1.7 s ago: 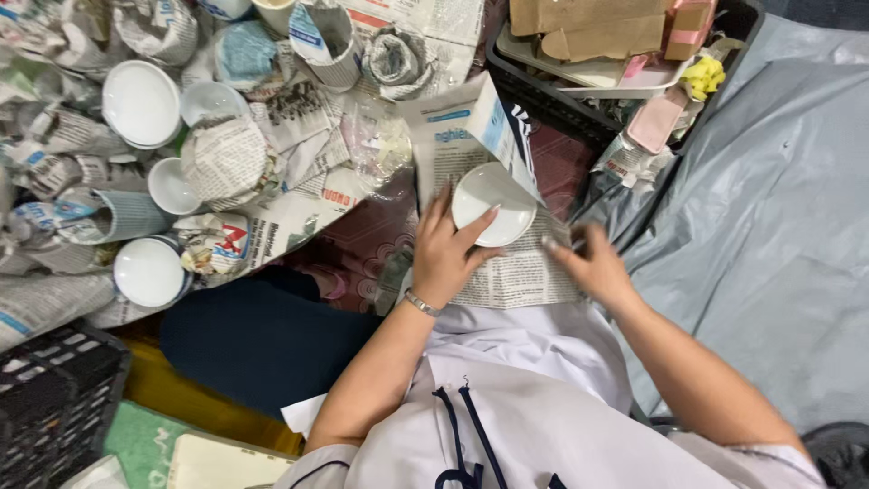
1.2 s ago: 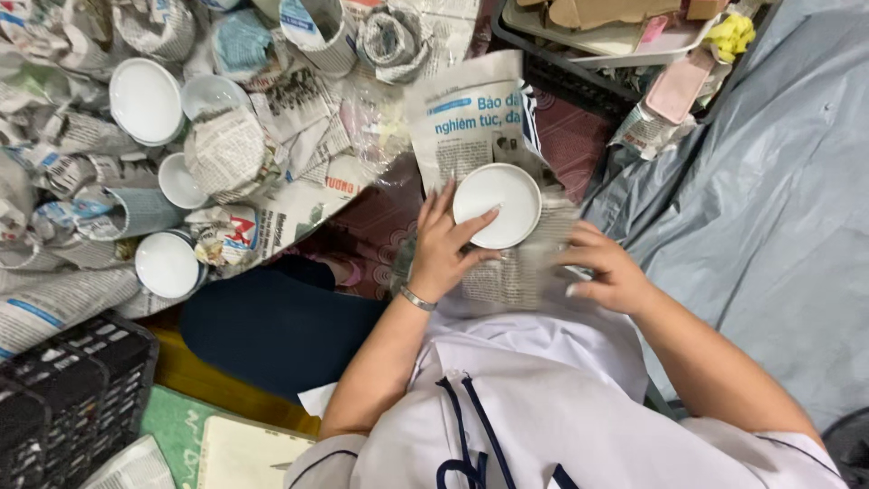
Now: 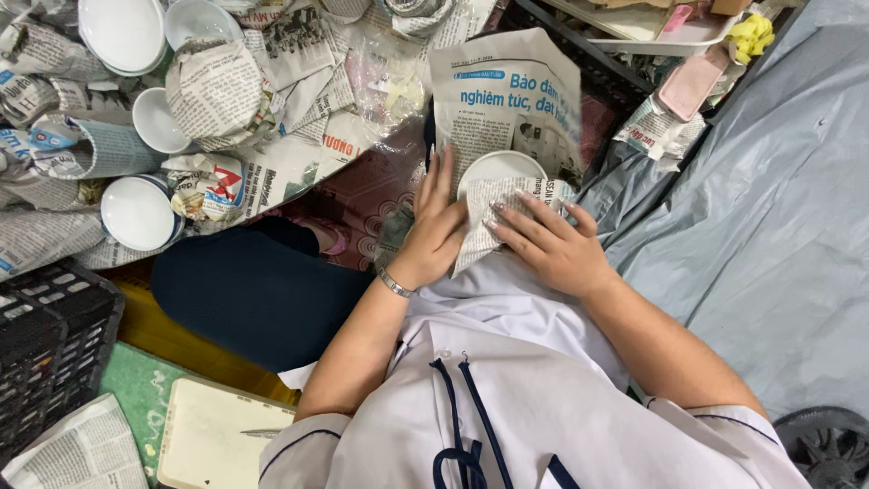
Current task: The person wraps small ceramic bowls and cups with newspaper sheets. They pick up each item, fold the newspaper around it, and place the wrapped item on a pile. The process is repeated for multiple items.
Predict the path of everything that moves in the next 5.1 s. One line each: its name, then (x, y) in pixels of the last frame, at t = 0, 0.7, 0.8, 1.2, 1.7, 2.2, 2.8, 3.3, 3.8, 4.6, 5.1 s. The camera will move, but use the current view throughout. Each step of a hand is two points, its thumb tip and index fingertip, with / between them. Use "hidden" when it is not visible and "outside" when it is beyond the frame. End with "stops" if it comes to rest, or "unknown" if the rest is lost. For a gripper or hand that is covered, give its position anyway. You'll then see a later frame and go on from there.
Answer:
small white ceramic bowl: (501, 179) (512, 167) (512, 166) (511, 159) (513, 159) (509, 160) (507, 160) (494, 165) (496, 169) hidden hidden
newspaper sheet with blue headline: (508, 149) (520, 132) (520, 132) (519, 128) (514, 131) (512, 130) (502, 131) (488, 144) (492, 145) (503, 140) (502, 136)
left hand: (478, 224)/(483, 193) (461, 275)/(450, 270) (458, 274)/(447, 266) (446, 265)/(439, 254) (411, 246)/(418, 230) (442, 250)/(456, 263) (483, 237)/(497, 196) (481, 221)/(501, 191) (484, 224)/(508, 200) (497, 244)/(485, 193) (492, 204)/(479, 186)
right hand: (510, 242)/(495, 222) (492, 245)/(483, 213) (491, 242)/(485, 210) (489, 243)/(488, 204) (501, 227)/(491, 194) (487, 241)/(480, 205) (500, 214)/(525, 182) (559, 214)/(585, 182) (539, 201)/(536, 192) (521, 221)/(516, 201) (501, 224)/(512, 203)

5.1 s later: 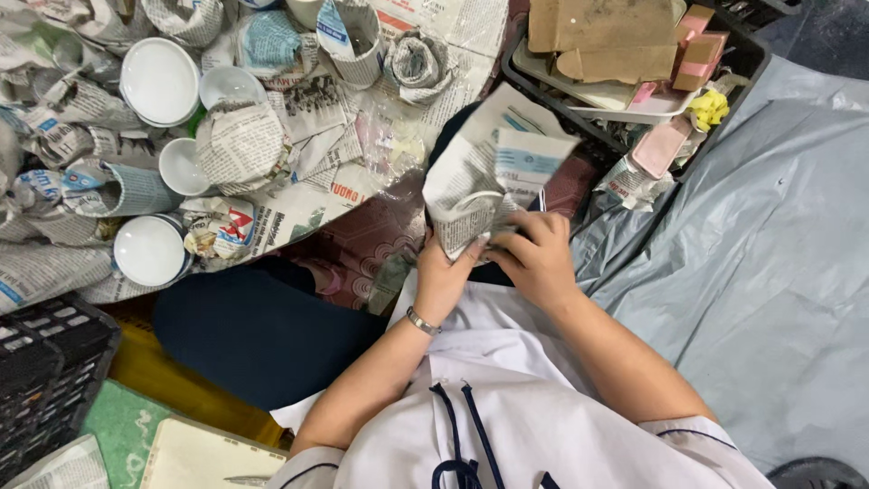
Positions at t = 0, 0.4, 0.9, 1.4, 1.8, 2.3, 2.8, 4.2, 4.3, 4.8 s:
newspaper sheet with blue headline: (492, 177) (460, 175) (456, 214) (466, 229) (470, 221) (482, 241) (461, 251) (456, 272) (462, 273) (465, 307)
left hand: (482, 238)/(470, 221) (445, 234)/(446, 221) (454, 259)/(452, 238) (460, 262)/(457, 240) (465, 273)/(446, 228) (458, 263)/(454, 253) (452, 268)/(450, 249) (462, 269)/(449, 260) (465, 273)/(449, 263) (469, 288)/(467, 276)
right hand: (490, 256)/(501, 237) (505, 243)/(535, 192) (505, 258)/(481, 235) (489, 268)/(479, 251) (488, 258)/(482, 243) (498, 257)/(485, 241) (484, 278)/(450, 250) (488, 333)/(467, 316) (512, 275)/(475, 255) (480, 315)/(450, 287)

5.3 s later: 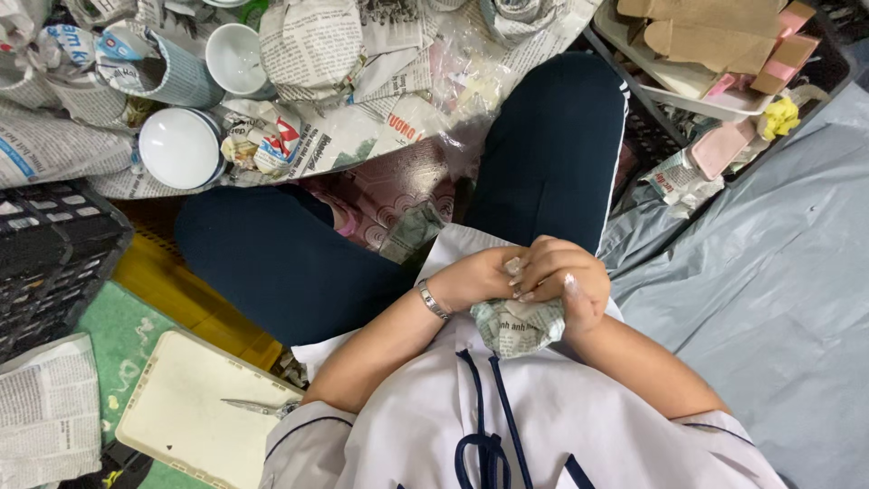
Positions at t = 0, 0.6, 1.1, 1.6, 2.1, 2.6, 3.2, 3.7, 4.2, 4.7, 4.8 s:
newspaper sheet with blue headline: (519, 315) (511, 282) (527, 230) (492, 222) (486, 227) (485, 226) (473, 221) (393, 159) (375, 131) outside outside
left hand: (528, 292)/(545, 271) (469, 227)/(512, 263) (487, 256)/(481, 212) (459, 224)/(471, 228) (466, 218)/(473, 195) (454, 213)/(462, 225) (440, 207)/(449, 225) (347, 148)/(372, 136) (314, 110)/(335, 104) (300, 98)/(310, 60) (325, 106)/(337, 77)
right hand: (567, 284)/(536, 304) (557, 219)/(541, 264) (593, 174)/(563, 203) (526, 190)/(511, 184) (519, 203)/(509, 212) (519, 205)/(509, 222) (506, 197)/(499, 221) (406, 127)/(427, 139) (365, 83)/(385, 85) outside outside

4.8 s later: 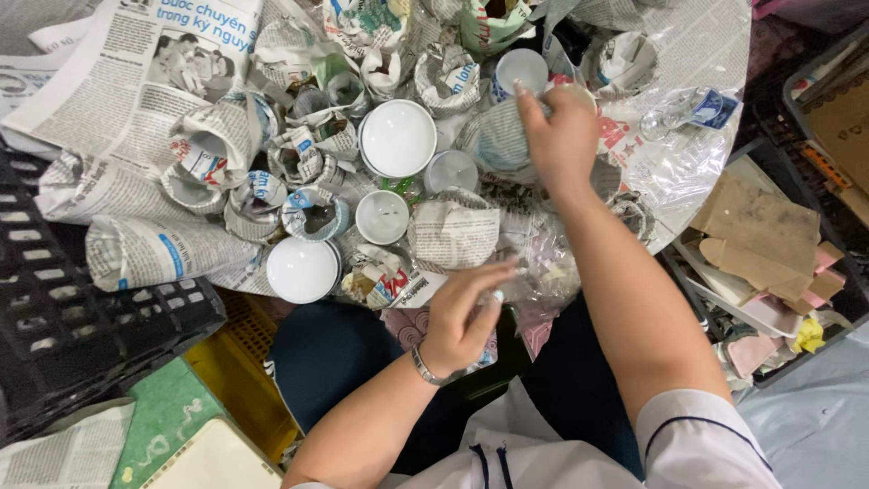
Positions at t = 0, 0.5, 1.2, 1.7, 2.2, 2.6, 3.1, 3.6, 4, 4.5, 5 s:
newspaper sheet with red headline and ambulance photo: (516, 204) (516, 204) (516, 204) (516, 204) (516, 204) (504, 212) (512, 208) (520, 191) (522, 207) (507, 242) (565, 230)
left hand: (497, 296)/(509, 272) (513, 299)/(522, 282) (510, 294)/(519, 278) (536, 334)/(518, 332) (524, 358)/(502, 336) (529, 364)/(511, 337) (505, 288)/(509, 264) (490, 261)/(489, 220) (486, 273)/(458, 216) (467, 261)/(473, 242) (512, 321)/(522, 315)
right hand: (519, 91)/(542, 106) (499, 105)/(524, 101) (484, 152)/(496, 117) (494, 170)/(503, 130) (516, 251)/(538, 212) (525, 211)/(522, 191) (524, 230)/(533, 182) (558, 193)/(554, 184) (545, 197)/(549, 203) (541, 232)/(539, 239) (625, 146)/(614, 157)

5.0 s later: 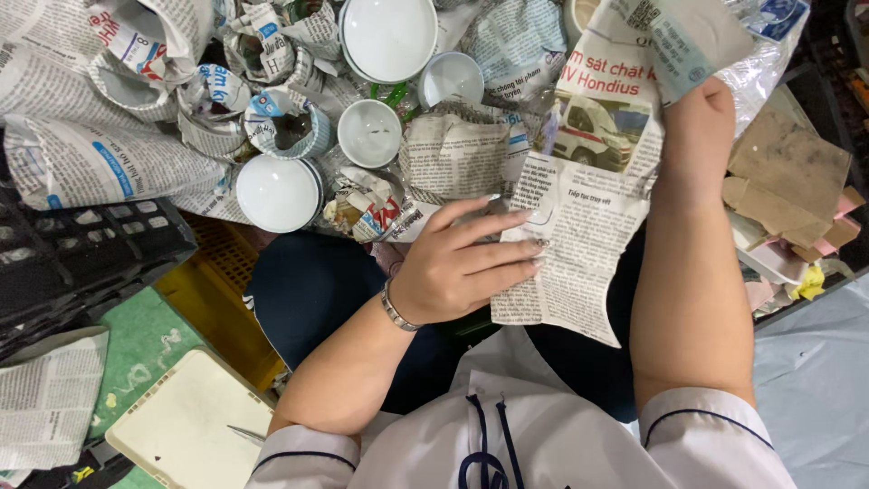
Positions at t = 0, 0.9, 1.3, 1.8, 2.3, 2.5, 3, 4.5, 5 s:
newspaper sheet with red headline and ambulance photo: (595, 170) (589, 302) (587, 286) (592, 293) (614, 318) (613, 309) (606, 328) (639, 373) (637, 376)
small clear glass: (747, 26) (738, 29) (731, 38) (861, 112) (626, 382) (610, 362) (624, 352) hidden hidden
left hand: (520, 275)/(534, 270) (548, 345)/(576, 326) (557, 334)/(581, 325) (566, 361)/(582, 352) (589, 368)/(607, 355) (575, 364)/(589, 349) (589, 373)/(602, 337) (611, 379)/(617, 359) (579, 376)/(604, 361)
right hand: (684, 66)/(666, 80) (737, 40)/(784, 5) (732, 30)/(752, 32) outside (683, 447)/(668, 411) (663, 414)/(642, 384) (691, 403)/(660, 377) (637, 376)/(634, 366) (633, 367)/(637, 354)

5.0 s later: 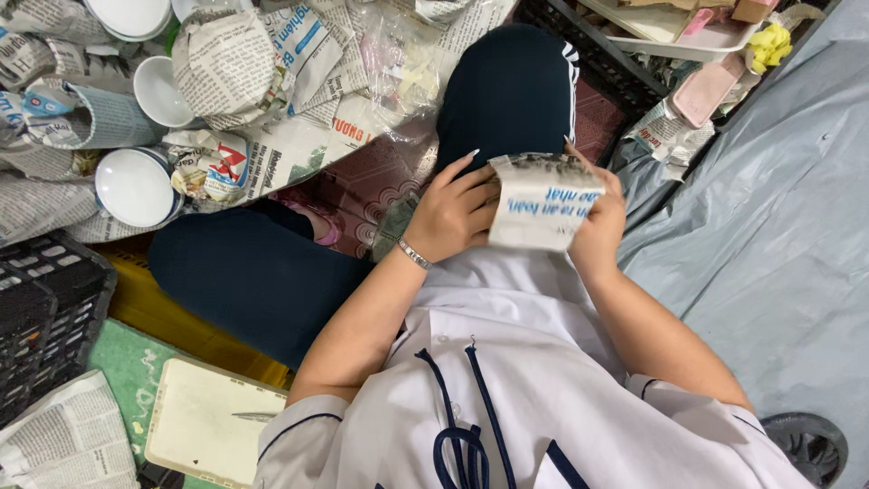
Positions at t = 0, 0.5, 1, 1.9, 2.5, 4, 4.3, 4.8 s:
newspaper sheet with red headline and ambulance photo: (543, 204) (517, 154) (509, 172) (551, 151) (536, 199) (532, 152) (530, 156) (538, 134)
left hand: (493, 235)/(502, 206) (510, 201)/(516, 177) (517, 215)/(508, 174) (528, 198)/(513, 148) (520, 232)/(500, 196) (513, 167)/(507, 153) (508, 170)/(501, 142) (509, 158)/(512, 130)
right hand: (553, 202)/(550, 187) (549, 219)/(566, 198) (549, 214)/(559, 181) (551, 189)/(566, 162) (545, 239)/(560, 197) (546, 182)/(563, 148) (542, 184)/(550, 148) (542, 174)/(572, 125)

